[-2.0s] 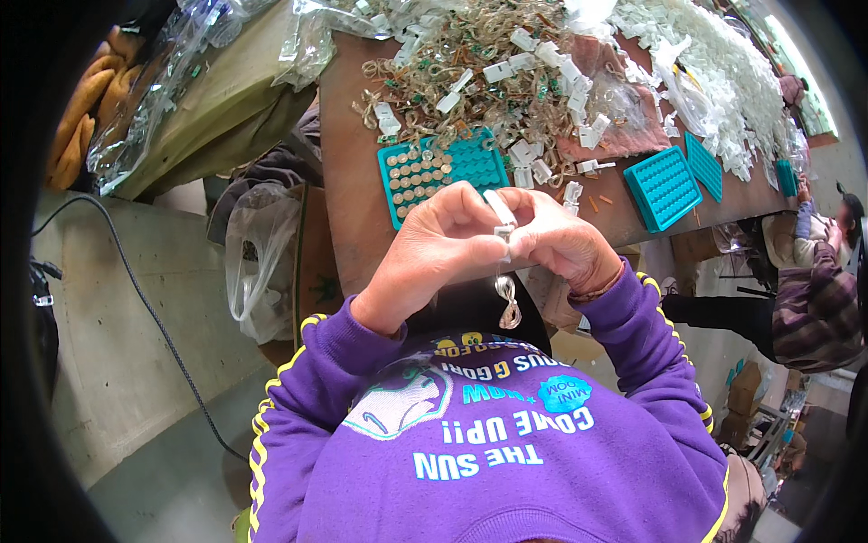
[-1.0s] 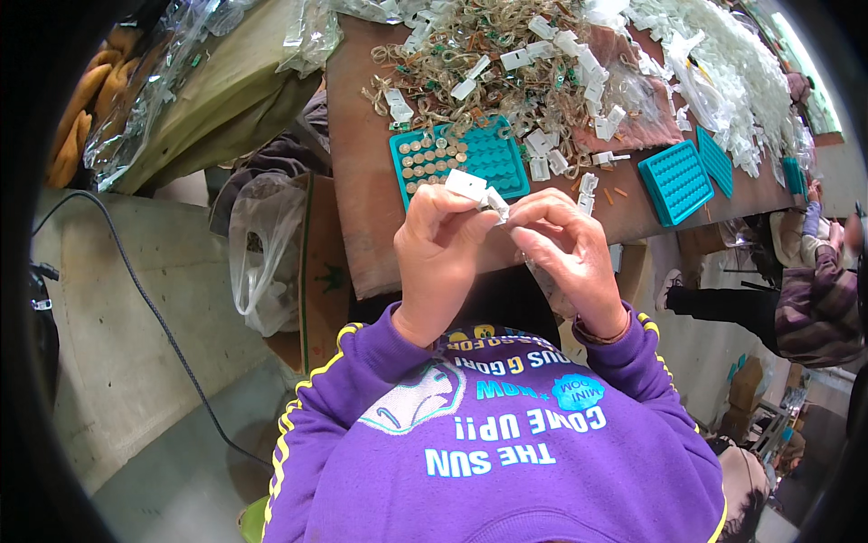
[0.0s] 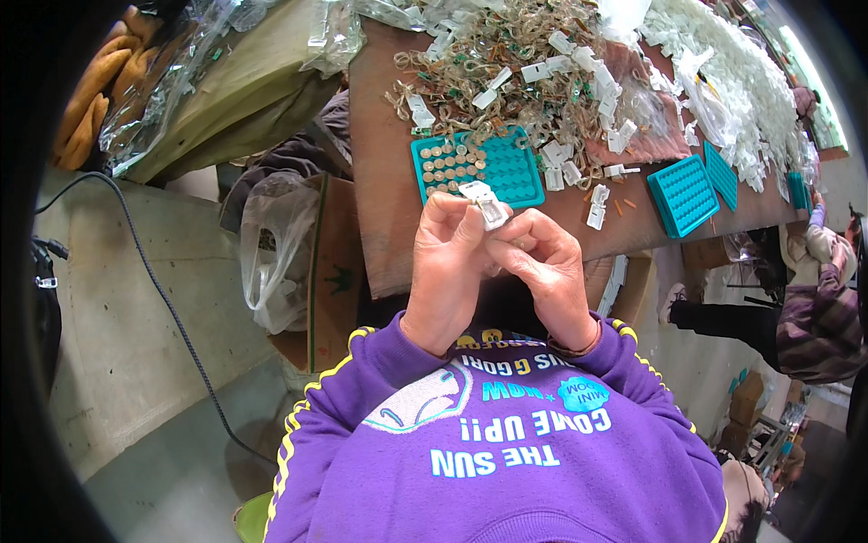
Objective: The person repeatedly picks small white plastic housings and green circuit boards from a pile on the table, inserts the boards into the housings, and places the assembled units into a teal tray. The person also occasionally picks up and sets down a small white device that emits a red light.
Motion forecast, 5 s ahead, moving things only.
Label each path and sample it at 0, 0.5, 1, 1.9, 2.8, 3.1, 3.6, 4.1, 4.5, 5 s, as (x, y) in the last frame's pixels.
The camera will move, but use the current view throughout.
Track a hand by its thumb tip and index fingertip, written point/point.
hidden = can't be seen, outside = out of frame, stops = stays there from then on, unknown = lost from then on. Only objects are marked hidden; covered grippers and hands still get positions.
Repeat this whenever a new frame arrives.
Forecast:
white hinged plastic housing: (486, 205) (429, 186) (437, 187) (442, 168) (489, 177) (513, 166) (508, 177) (518, 186) (510, 187) (506, 176)
teal tray of button batteries: (479, 170) (479, 170) (479, 170) (503, 185) (534, 173) stops
left hand: (467, 208)/(465, 207) (416, 196)/(417, 195) (419, 195)/(424, 192) (424, 176)/(432, 169) (474, 183)/(473, 179) (496, 174)/(499, 171) (498, 185)/(494, 180) (504, 188)/(503, 186) (501, 185)/(500, 183) (488, 182)/(493, 174)
right hand: (494, 249)/(494, 241) (521, 137)/(498, 128) (475, 105)/(465, 94) (522, 162)/(523, 151) (533, 156)/(530, 147) (540, 155)/(539, 146) (526, 186)/(526, 174) (537, 191)/(534, 177) (536, 197)/(530, 182) (529, 153)/(532, 145)

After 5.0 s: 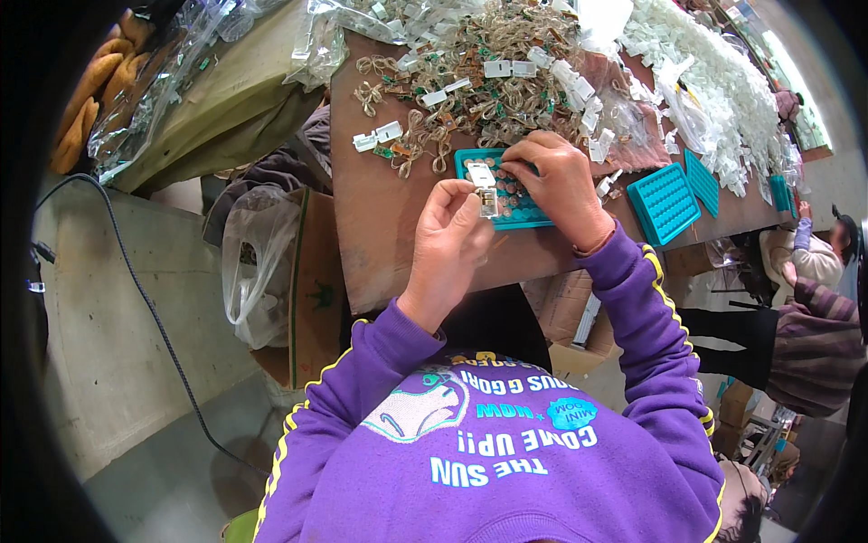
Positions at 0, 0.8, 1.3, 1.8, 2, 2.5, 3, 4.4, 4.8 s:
white hinged plastic housing: (484, 189) (483, 194) (506, 218) (517, 226) (514, 225) (506, 220) (517, 226) (455, 206) (465, 202)
coiled LED wire with green circuit board: (488, 256) (483, 256) (489, 284) (505, 286) (502, 285) (503, 273) (517, 271) (453, 235) (452, 246)
left hand: (466, 195)/(472, 187) (469, 198)/(469, 195) (487, 223)/(499, 210) (503, 222)/(511, 210) (498, 217)/(507, 206) (482, 214)/(503, 204) (507, 228)/(513, 212) (436, 209)/(442, 190) (444, 206)/(449, 188)
right hand: (508, 165)/(511, 158) (503, 221)/(495, 197) (521, 197)/(508, 195) (526, 216)/(535, 208) (523, 221)/(526, 203) (515, 236)/(512, 213) (518, 238)/(521, 214) (646, 144)/(644, 143) (588, 163)/(580, 149)

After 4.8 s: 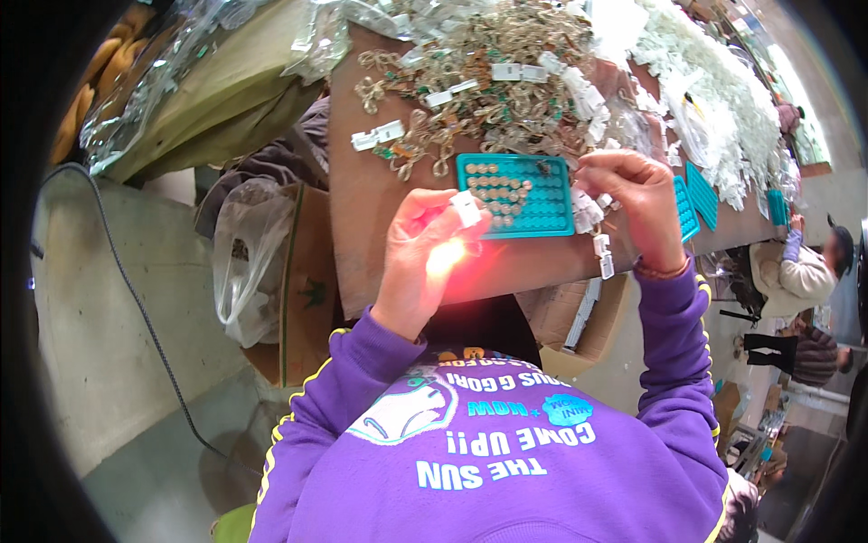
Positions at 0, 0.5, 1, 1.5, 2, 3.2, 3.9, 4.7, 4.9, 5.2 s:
coiled LED wire with green circuit board: hidden hidden hidden hidden hidden hidden (428, 45) (536, 212) (541, 220) (534, 217)
left hand: (445, 212)/(450, 193) (451, 208)/(465, 196) (451, 210)/(465, 195) (457, 212)/(471, 199) (458, 212)/(472, 203) (437, 53)/outside (427, 44)/(431, 37) (484, 172)/(490, 151) (488, 183)/(493, 160) (499, 206)/(494, 183)
right hand: (593, 175)/(586, 159) (490, 203)/(492, 199) (491, 210)/(494, 205) (488, 216)/(492, 207) (498, 217)/(504, 213) (507, 255)/(512, 247) (522, 273)/(520, 267) (537, 203)/(538, 194) (537, 218)/(544, 208) (537, 225)/(555, 210)

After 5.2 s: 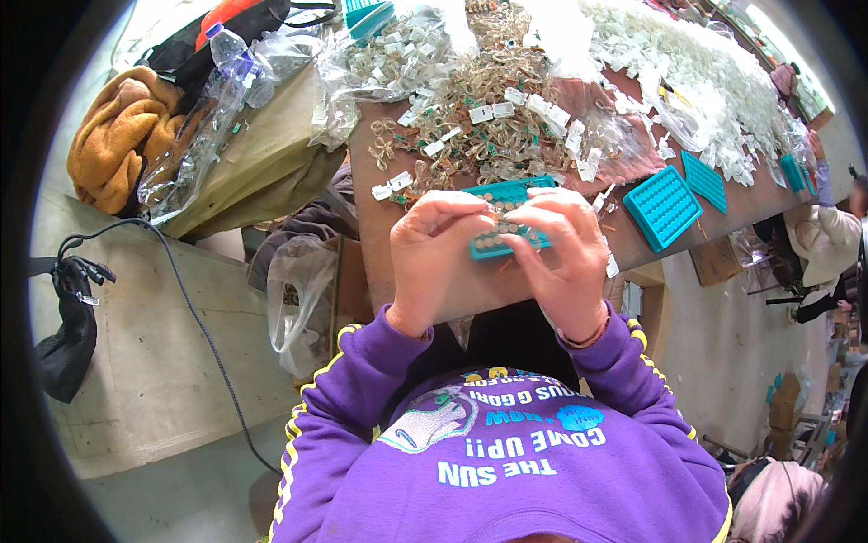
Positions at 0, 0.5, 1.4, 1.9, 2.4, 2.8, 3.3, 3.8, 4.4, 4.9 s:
coiled LED wire with green circuit board: (513, 227) (506, 232) (527, 246) (511, 272) (505, 283) (507, 327) hidden hidden (477, 281) (473, 291)
white hinged plastic housing: hidden hidden (430, 125) (478, 217) (479, 228) (501, 266) (478, 243) (468, 245) (455, 224) (466, 225)
left hand: (484, 223)/(476, 205) (495, 239)/(497, 231) (436, 146)/(423, 144) (477, 231)/(489, 214) (480, 250)/(474, 236) (492, 288)/(485, 269) (477, 266)/(471, 257) (461, 262)/(462, 257) (442, 236)/(443, 229) (452, 235)/(456, 227)
right hand: (518, 233)/(525, 216) (516, 252)/(509, 242) (533, 252)/(534, 244) (512, 234)/(505, 228) (498, 249)/(488, 247) (503, 286)/(498, 275) (499, 278)/(499, 277) (490, 283)/(488, 286) (531, 203)/(527, 192) (528, 209)/(527, 202)

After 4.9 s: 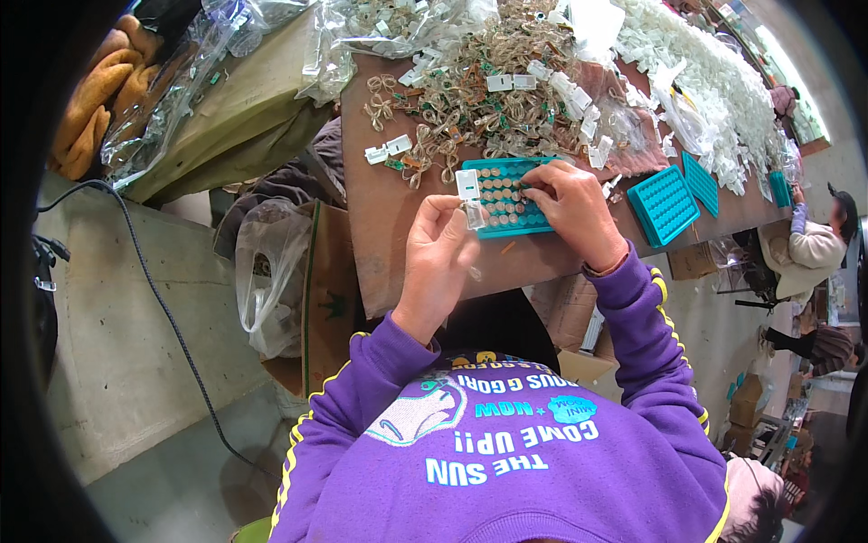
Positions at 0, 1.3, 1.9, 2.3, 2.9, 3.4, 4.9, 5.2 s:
white hinged plastic housing: (471, 200) (481, 206) (474, 202) (478, 203) (480, 203) (474, 207) (481, 234) (488, 231)
left hand: (454, 210)/(460, 202) (466, 215)/(471, 212) (459, 214)/(462, 207) (460, 213)/(464, 204) (462, 213)/(466, 206) (461, 216)/(466, 210) (462, 223)/(493, 211) (478, 235)/(482, 219)
right hand: (534, 189)/(533, 181) (495, 218)/(490, 204) (521, 181)/(519, 173) (518, 182)/(520, 177) (488, 213)/(496, 202) (485, 219)/(488, 207) (484, 248)/(476, 217) (490, 247)/(484, 219)

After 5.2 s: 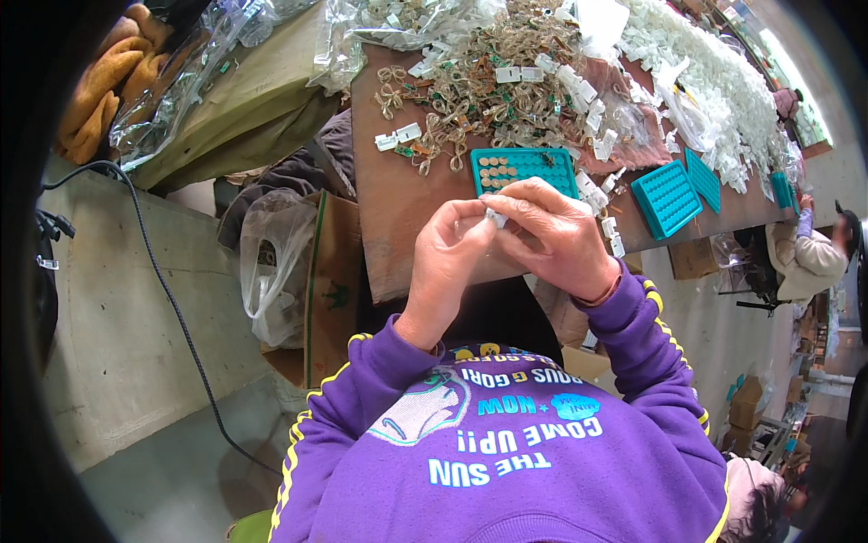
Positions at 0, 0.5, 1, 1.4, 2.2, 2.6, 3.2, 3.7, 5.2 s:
coiled LED wire with green circuit board: hidden (482, 239) (432, 212) (436, 217) (439, 209) (435, 212) (429, 209) hidden (447, 209)
white hinged plastic housing: (496, 216) (488, 214) (466, 203) (473, 207) (477, 199) (474, 203) (463, 199) (460, 193) (486, 204)
left hand: (486, 220)/(490, 205) (463, 211)/(481, 197) (447, 205)/(452, 195) (456, 209)/(460, 197) (458, 201)/(464, 188) (456, 208)/(460, 195) (443, 205)/(452, 181) (437, 195)/(445, 176) (466, 203)/(474, 187)
right hand: (498, 232)/(493, 202) (492, 226)/(488, 195) (652, 154)/(652, 146) (649, 140)/(650, 133) (658, 125)/(660, 130) (658, 127)/(657, 126) (655, 142)/(657, 135) (670, 122)/(667, 123) (506, 194)/(506, 187)

